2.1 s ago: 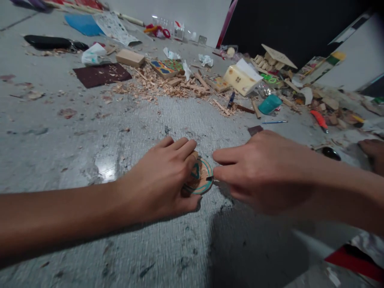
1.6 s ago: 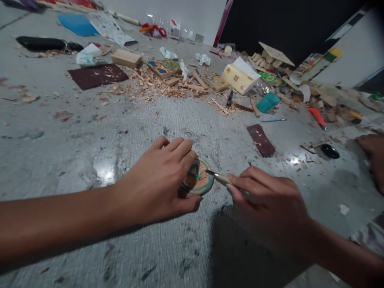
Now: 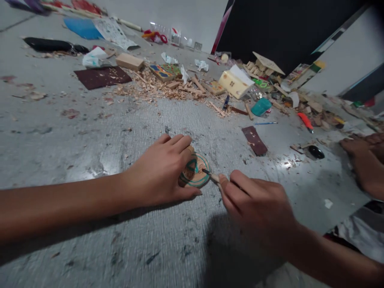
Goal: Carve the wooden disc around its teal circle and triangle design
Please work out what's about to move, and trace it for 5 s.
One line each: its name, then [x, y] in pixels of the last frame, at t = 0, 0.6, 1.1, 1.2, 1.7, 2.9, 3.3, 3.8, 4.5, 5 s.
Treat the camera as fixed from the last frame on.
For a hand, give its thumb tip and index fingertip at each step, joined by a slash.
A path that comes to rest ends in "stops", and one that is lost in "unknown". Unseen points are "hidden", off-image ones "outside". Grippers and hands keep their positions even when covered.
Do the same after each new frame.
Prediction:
wooden disc with teal design: [194, 170] [195, 170] [196, 171] [195, 170] [197, 168] [199, 133] [197, 166] [198, 168] [204, 175] [197, 177]
wooden-handled carving chisel: [220, 182] [225, 178] [220, 176] [220, 176] [244, 158] [243, 145] [240, 149] [239, 150] [241, 152] [237, 161]
left hand: [197, 190]/[191, 164] [197, 190]/[191, 163] [199, 189]/[193, 164] [199, 191]/[192, 163] [198, 186]/[195, 155] [217, 159]/[212, 114] [202, 194]/[204, 150] [204, 199]/[194, 152] [179, 191]/[222, 163] [184, 198]/[213, 161]
right hand: [225, 185]/[222, 188] [234, 177]/[227, 179] [227, 181]/[230, 192] [227, 182]/[223, 187] [241, 158]/[237, 153] [240, 145]/[238, 144] [237, 149]/[235, 147] [237, 151]/[235, 149] [240, 150]/[235, 148] [236, 162]/[232, 160]

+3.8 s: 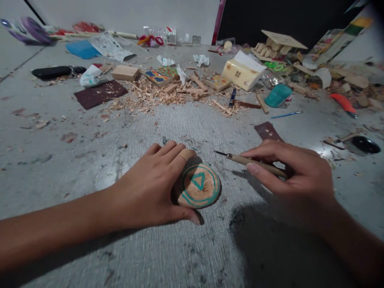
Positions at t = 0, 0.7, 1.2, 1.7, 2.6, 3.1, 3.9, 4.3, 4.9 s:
wooden disc with teal design: [200, 186] [205, 197] [198, 198] [196, 201] [195, 201] [196, 198] stops
wooden-handled carving chisel: [249, 162] [252, 166] [247, 178] [230, 197] [226, 200] [224, 203] [233, 203] [223, 203] [222, 204]
left hand: [207, 228]/[195, 165] [177, 218]/[228, 181] [185, 224]/[217, 177] [193, 226]/[210, 179] [197, 234]/[205, 184] [195, 236]/[210, 181] [198, 235]/[208, 178] stops
right hand: [247, 162]/[244, 162] [251, 162]/[243, 160] [247, 179]/[240, 178] [242, 199]/[254, 211] [211, 170]/[243, 191] [231, 204]/[243, 216] [247, 205]/[235, 206] [234, 200]/[243, 213] [236, 206]/[240, 215]

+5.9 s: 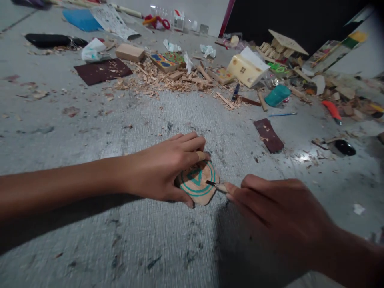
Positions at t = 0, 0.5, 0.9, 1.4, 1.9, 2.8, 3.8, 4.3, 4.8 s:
wooden-handled carving chisel: [226, 190] [235, 189] [222, 180] [228, 186] [226, 193] [221, 187] [245, 202] [229, 198] [227, 202]
left hand: [201, 209]/[210, 166] [200, 212]/[208, 162] [197, 211]/[207, 164] [199, 209]/[206, 167] [199, 208]/[208, 162] [200, 209]/[207, 165] [201, 210]/[205, 161] [206, 219]/[202, 164] [205, 209]/[196, 163]
right hand: [235, 197]/[230, 200] [241, 191]/[233, 192] [234, 183]/[241, 191] [236, 186]/[244, 194] [231, 194]/[222, 189] [233, 188]/[240, 201] [236, 200]/[227, 202] [234, 200]/[229, 207] [227, 205]/[221, 198]

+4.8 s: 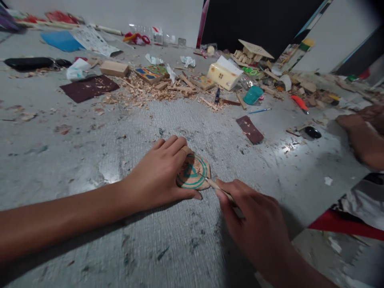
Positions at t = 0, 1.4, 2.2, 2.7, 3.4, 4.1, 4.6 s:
wooden disc with teal design: [193, 171] [195, 183] [192, 181] [193, 182] [196, 179] [196, 179] [199, 175]
wooden-handled carving chisel: [220, 190] [235, 155] [207, 194] [211, 192] [224, 154] [221, 167] [227, 162]
left hand: [203, 201]/[190, 162] [200, 212]/[199, 168] [195, 198]/[201, 166] [198, 202]/[203, 167] [202, 205]/[204, 163] [202, 204]/[206, 163] [189, 190]/[210, 154]
right hand: [220, 191]/[215, 187] [238, 158]/[224, 146] [202, 182]/[203, 185] [203, 183]/[207, 184] [220, 156]/[223, 159] [219, 169]/[224, 170] [224, 161]/[227, 165]

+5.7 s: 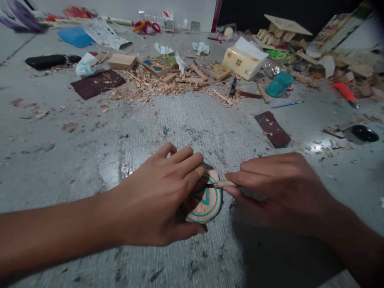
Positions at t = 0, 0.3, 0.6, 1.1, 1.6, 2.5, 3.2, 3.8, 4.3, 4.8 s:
wooden disc with teal design: [201, 196] [202, 195] [201, 195] [202, 196] [201, 195] [202, 197] [202, 197] [202, 197] [204, 205] [206, 205]
wooden-handled carving chisel: [227, 184] [224, 184] [229, 182] [225, 182] [225, 181] [228, 182] [234, 176] [234, 181] [235, 182] [227, 195]
left hand: [210, 228]/[204, 182] [209, 226]/[205, 184] [207, 227]/[203, 182] [209, 229]/[208, 181] [210, 229]/[204, 182] [211, 231]/[205, 182] [205, 230]/[206, 182] [213, 245]/[205, 181] [187, 225]/[220, 180] [206, 240]/[210, 184]
right hand: [227, 186]/[235, 190] [225, 188]/[236, 191] [231, 184]/[235, 185] [223, 184]/[233, 188] [220, 184]/[230, 190] [224, 184]/[226, 184] [234, 178]/[234, 180] [238, 180]/[237, 183] [236, 181]/[235, 183] [233, 195]/[237, 196]

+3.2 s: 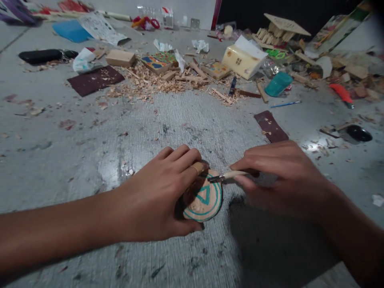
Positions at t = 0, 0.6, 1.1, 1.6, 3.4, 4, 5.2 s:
wooden disc with teal design: [202, 195] [202, 195] [204, 203] stops
wooden-handled carving chisel: [234, 174] [234, 179] [235, 180] [227, 193] [209, 197] [225, 201] hidden
left hand: [206, 227]/[206, 180] [213, 242]/[205, 180] [187, 222]/[220, 179] [206, 237]/[210, 183] [204, 234]/[204, 189] [204, 235]/[211, 183] [204, 233]/[206, 190]
right hand: [234, 176]/[234, 178] [238, 179]/[237, 181] [236, 180]/[235, 181] [233, 193]/[237, 194] [226, 190]/[242, 210] [226, 204]/[227, 205] unknown

